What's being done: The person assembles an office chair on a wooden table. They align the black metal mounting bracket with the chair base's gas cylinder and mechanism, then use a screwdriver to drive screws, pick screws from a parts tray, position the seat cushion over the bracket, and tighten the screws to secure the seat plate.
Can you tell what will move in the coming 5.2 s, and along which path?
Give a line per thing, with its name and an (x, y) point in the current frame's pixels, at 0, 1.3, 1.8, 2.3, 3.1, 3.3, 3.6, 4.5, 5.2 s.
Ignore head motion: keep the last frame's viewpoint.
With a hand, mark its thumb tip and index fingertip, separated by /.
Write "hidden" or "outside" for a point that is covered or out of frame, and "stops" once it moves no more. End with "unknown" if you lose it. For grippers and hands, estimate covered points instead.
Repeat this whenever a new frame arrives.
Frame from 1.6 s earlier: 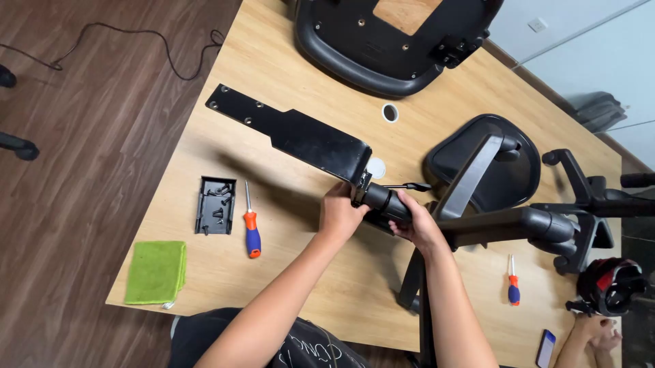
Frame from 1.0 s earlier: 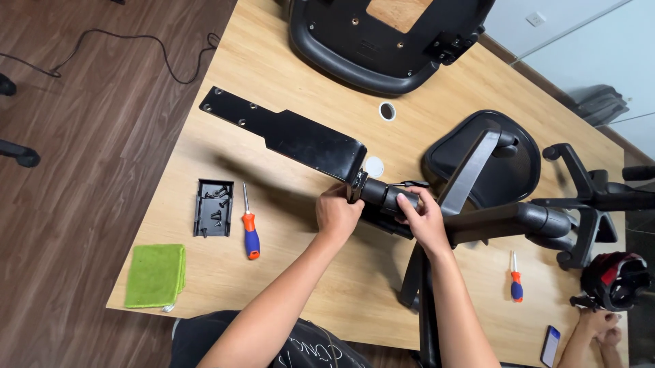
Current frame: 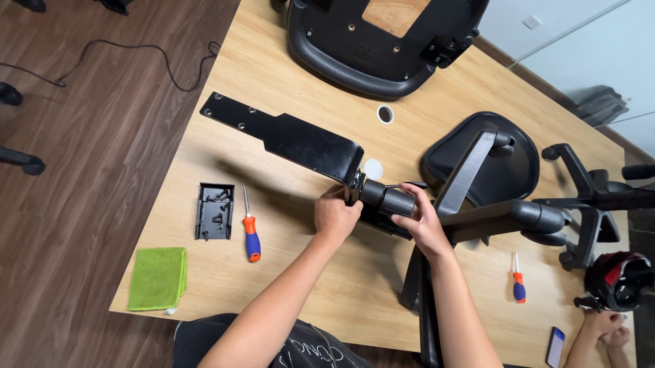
black cylindrical tension knob: (398, 202) (393, 203) (396, 203) (395, 203) (396, 202) (395, 201) (395, 201) (388, 196) (385, 198)
right hand: (391, 215)/(400, 186) (401, 201)/(398, 191) (388, 216)/(400, 189) (395, 208)/(398, 191) (385, 216)/(398, 188) (393, 206)/(396, 191) (395, 204)/(398, 189) (374, 213)/(381, 182) (381, 214)/(388, 185)

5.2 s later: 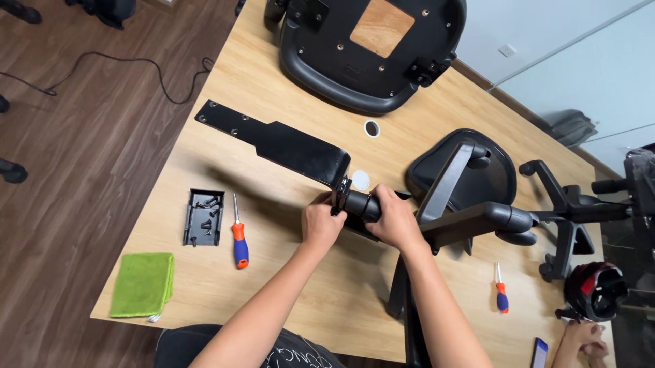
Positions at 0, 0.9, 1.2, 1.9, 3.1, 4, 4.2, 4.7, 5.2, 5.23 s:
black cylindrical tension knob: (372, 209) (379, 211) (378, 211) (375, 211) (367, 203) (371, 208) (373, 207) (387, 209) (393, 210) (394, 211)
left hand: (343, 209)/(340, 199) (342, 211)/(336, 198) (343, 213)/(337, 201) (342, 211)/(336, 199) (345, 209)/(337, 198) (345, 211)/(338, 200) (345, 211)/(339, 199) (345, 228)/(336, 219) (370, 209)/(378, 196) (369, 209)/(377, 197)
right hand: (368, 224)/(375, 196) (367, 220)/(382, 195) (379, 205)/(378, 206) (390, 203)/(383, 200) (359, 219)/(368, 197) (368, 226)/(373, 190) (373, 228)/(375, 204) (378, 217)/(390, 187) (390, 211)/(393, 200) (390, 211)/(393, 201)

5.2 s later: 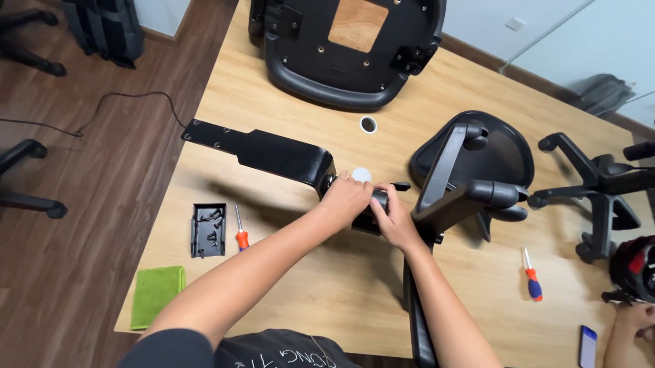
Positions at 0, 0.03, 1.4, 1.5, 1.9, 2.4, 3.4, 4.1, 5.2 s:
black cylindrical tension knob: (378, 199) (379, 200) (371, 201) (370, 199) (367, 199) (365, 202) (364, 202) (362, 203) (370, 203)
right hand: (373, 201)/(376, 189) (372, 201)/(376, 190) (372, 224)/(379, 213) (372, 224)/(376, 215) (373, 214)/(371, 200) (372, 214)/(373, 200) (371, 212)/(372, 194) (369, 214)/(372, 198) (404, 228)/(407, 216)

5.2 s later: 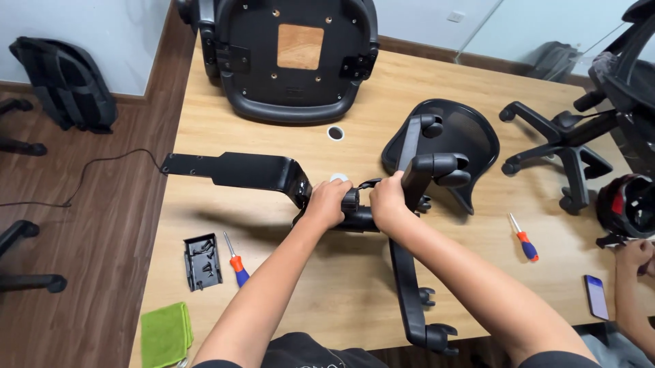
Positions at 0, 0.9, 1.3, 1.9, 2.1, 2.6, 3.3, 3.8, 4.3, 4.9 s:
black wheeled chair base with mechanism and metal bracket: (405, 204) (381, 248) (377, 244) (374, 244) (377, 244) (374, 251) (376, 248) (381, 239) (384, 227) (393, 228)
black cylindrical tension knob: (350, 200) (341, 199) (332, 197) (317, 198) (318, 196) (317, 192) (320, 197) (318, 203) (307, 200) (322, 207)
left hand: (337, 209)/(348, 192) (323, 204)/(342, 190) (325, 204)/(346, 188) (317, 209)/(335, 190) (322, 204)/(336, 186) (322, 200)/(334, 181) (321, 211)/(332, 189) (320, 214)/(327, 192) (311, 216)/(306, 181) (221, 271)/(218, 272)
right hand: (386, 217)/(387, 205) (368, 223)/(366, 214) (372, 221)/(374, 223) (381, 206)/(384, 192) (383, 201)/(383, 191) (357, 213)/(355, 223) (362, 232)/(364, 238) (354, 226)/(356, 233) (327, 204)/(328, 201) (234, 245)/(236, 238)

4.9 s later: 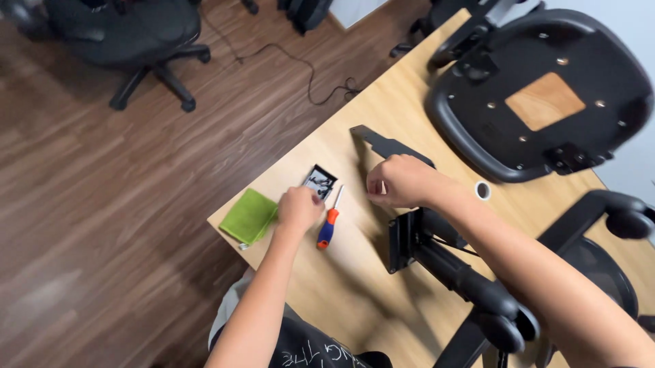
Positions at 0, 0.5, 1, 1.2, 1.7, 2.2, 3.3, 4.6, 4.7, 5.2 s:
black wheeled chair base with mechanism and metal bracket: (481, 294) (481, 294) (481, 294) (481, 294) (481, 294) (481, 294) (481, 294) (464, 307) stops
black cylindrical tension knob: (442, 225) (442, 225) (442, 225) (442, 225) (442, 225) (442, 225) (442, 225) (428, 222) (427, 220) (432, 222)
orange and blue screwdriver: (331, 220) (318, 203) (346, 169) (345, 170) (343, 172) (352, 177) (477, 208) (554, 288) stops
small screw: hidden hidden hidden hidden hidden hidden (396, 191) (483, 248) (481, 247) (488, 248)
left hand: (322, 203)/(318, 201) (314, 213)/(313, 214) (350, 176)/(355, 178) (348, 184)/(351, 182) (292, 201)/(292, 205) (296, 206)/(293, 208) (393, 193)/(393, 189) (479, 249)/(484, 244) (479, 249)/(482, 243) (484, 249)/(498, 238)
right hand: (373, 199)/(377, 194) (333, 193)/(339, 188) (339, 171)/(341, 182) (345, 177)/(341, 180) (343, 180)/(344, 174) (352, 186)/(352, 179) (485, 220)/(483, 206) (555, 300)/(559, 284) (554, 300)/(556, 284) (551, 302)/(555, 288)

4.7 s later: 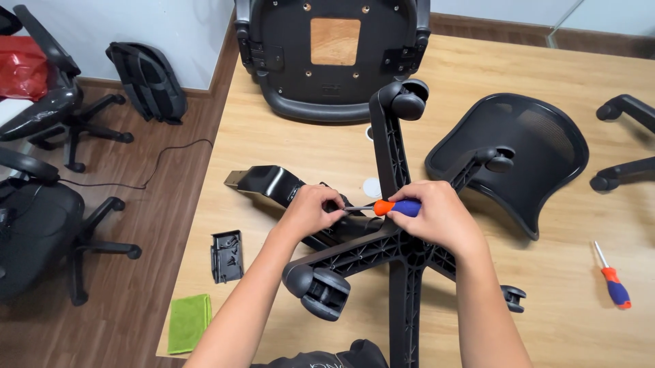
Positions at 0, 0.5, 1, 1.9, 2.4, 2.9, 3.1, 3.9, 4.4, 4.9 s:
black wheeled chair base with mechanism and metal bracket: (411, 248) (410, 247) (413, 246) (417, 237) (416, 233) (403, 237) (399, 242) (409, 243) (409, 238) (409, 233)
black cylindrical tension knob: (331, 206) (333, 205) (338, 207) (346, 202) (342, 200) (336, 201) stops
orange and blue screwdriver: (384, 208) (383, 210) (379, 210) (375, 210) (367, 207) (368, 207) (367, 210) (375, 211) (376, 206) (373, 205)
right hand: (393, 215)/(392, 199) (393, 218)/(394, 204) (387, 217)/(386, 202) (394, 225)/(395, 201) (385, 214)/(402, 193) (380, 217)/(387, 191) (387, 222)/(386, 198) (400, 213)/(397, 194) (408, 211)/(397, 190) (402, 209)/(405, 191)

